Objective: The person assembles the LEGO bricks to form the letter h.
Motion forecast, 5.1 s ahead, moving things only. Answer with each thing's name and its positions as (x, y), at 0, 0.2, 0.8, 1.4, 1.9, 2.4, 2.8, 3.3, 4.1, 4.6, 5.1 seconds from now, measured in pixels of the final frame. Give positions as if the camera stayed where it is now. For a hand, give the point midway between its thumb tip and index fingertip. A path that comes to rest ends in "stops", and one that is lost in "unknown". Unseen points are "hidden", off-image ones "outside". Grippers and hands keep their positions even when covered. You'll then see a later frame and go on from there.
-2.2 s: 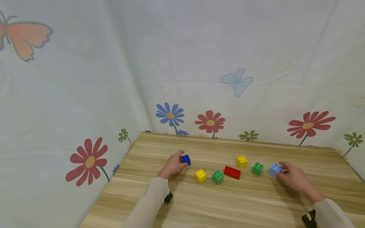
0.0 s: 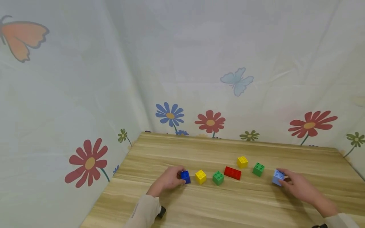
dark blue square brick: (185, 177) (186, 180) (190, 185) (195, 189) (199, 189) (203, 190) (206, 191) (209, 193) (210, 194) (211, 195) (213, 199)
light blue square brick: (278, 178) (276, 178) (272, 181) (265, 184) (258, 185) (246, 187) (237, 188) (226, 191) (219, 191) (217, 192) (216, 192)
left hand: (183, 176) (183, 178) (187, 184) (193, 188) (196, 188) (200, 189) (202, 190) (205, 192) (207, 193) stops
right hand: (272, 174) (269, 174) (264, 177) (258, 181) (250, 182) (238, 183) (230, 185) (220, 189) (212, 189) (211, 190) (210, 191)

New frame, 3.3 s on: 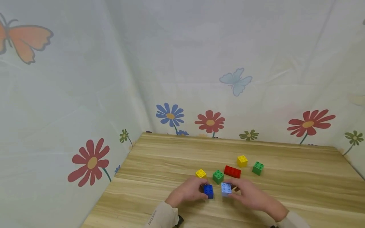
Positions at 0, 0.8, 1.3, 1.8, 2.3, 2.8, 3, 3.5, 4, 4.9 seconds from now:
dark blue square brick: (209, 191) (210, 192) (211, 194) (213, 197) stops
light blue square brick: (226, 189) (219, 189) (217, 190) (216, 190) (215, 188) stops
right hand: (220, 187) (212, 187) (211, 188) (210, 189) (208, 188) stops

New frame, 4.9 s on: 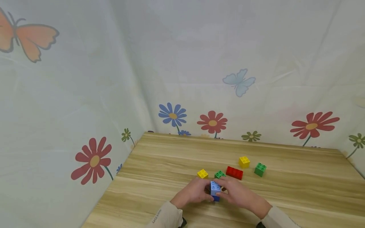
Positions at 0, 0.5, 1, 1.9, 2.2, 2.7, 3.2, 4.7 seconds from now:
dark blue square brick: (216, 199) (216, 199) (217, 199) (204, 197) (198, 193) (190, 185) (188, 174) (189, 164)
light blue square brick: (216, 188) (216, 188) (215, 188) (203, 186) (197, 183) (189, 175) (186, 166) (188, 156)
left hand: (211, 191) (211, 191) (211, 191) (199, 190) (193, 187) (186, 179) (184, 168) (183, 168)
right hand: (209, 186) (209, 186) (209, 186) (222, 181) (228, 181) (237, 177) (244, 173) (257, 164)

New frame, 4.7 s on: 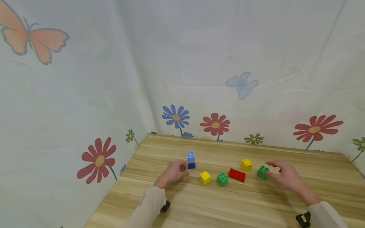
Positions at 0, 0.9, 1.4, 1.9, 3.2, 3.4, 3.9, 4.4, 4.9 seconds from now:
yellow square brick: (205, 178) (205, 178) (206, 177) (207, 176) (209, 175) (209, 174) (209, 179) (209, 184) (215, 188)
green square brick: (263, 172) (263, 172) (263, 172) (263, 172) (252, 169) (247, 168) (232, 169) (233, 176) (243, 184)
left hand: (185, 169) (201, 177) (203, 176) (203, 175) (206, 171) (205, 172) (204, 177) (205, 183) (211, 186)
right hand: (260, 166) (258, 167) (257, 168) (258, 170) (245, 167) (240, 165) (226, 167) (227, 174) (236, 182)

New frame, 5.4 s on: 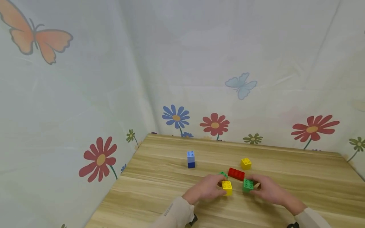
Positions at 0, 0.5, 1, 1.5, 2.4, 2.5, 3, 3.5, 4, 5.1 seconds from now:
yellow square brick: (227, 187) (236, 185) (241, 182) (246, 180) (255, 176) (256, 176) (259, 173) (259, 172) (261, 170) (265, 168)
green square brick: (248, 186) (247, 187) (247, 189) (246, 191) (252, 187) (253, 186) (256, 182) (256, 181) (258, 179) (261, 177)
left hand: (223, 185) (232, 182) (238, 179) (241, 177) (250, 174) (251, 173) (254, 170) (254, 168) (256, 167) (259, 165)
right hand: (240, 184) (240, 187) (239, 185) (241, 186) (247, 182) (248, 181) (250, 178) (251, 179) (253, 178) (257, 175)

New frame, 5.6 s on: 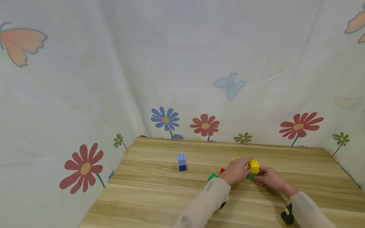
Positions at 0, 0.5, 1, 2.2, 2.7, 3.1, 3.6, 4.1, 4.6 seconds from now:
left hand: (247, 163) (237, 163) (225, 165) (183, 165) (175, 160) (176, 159) (178, 158) (179, 159) (179, 162)
right hand: (247, 173) (252, 173) (252, 177) (233, 180) (226, 175) (223, 172) stops

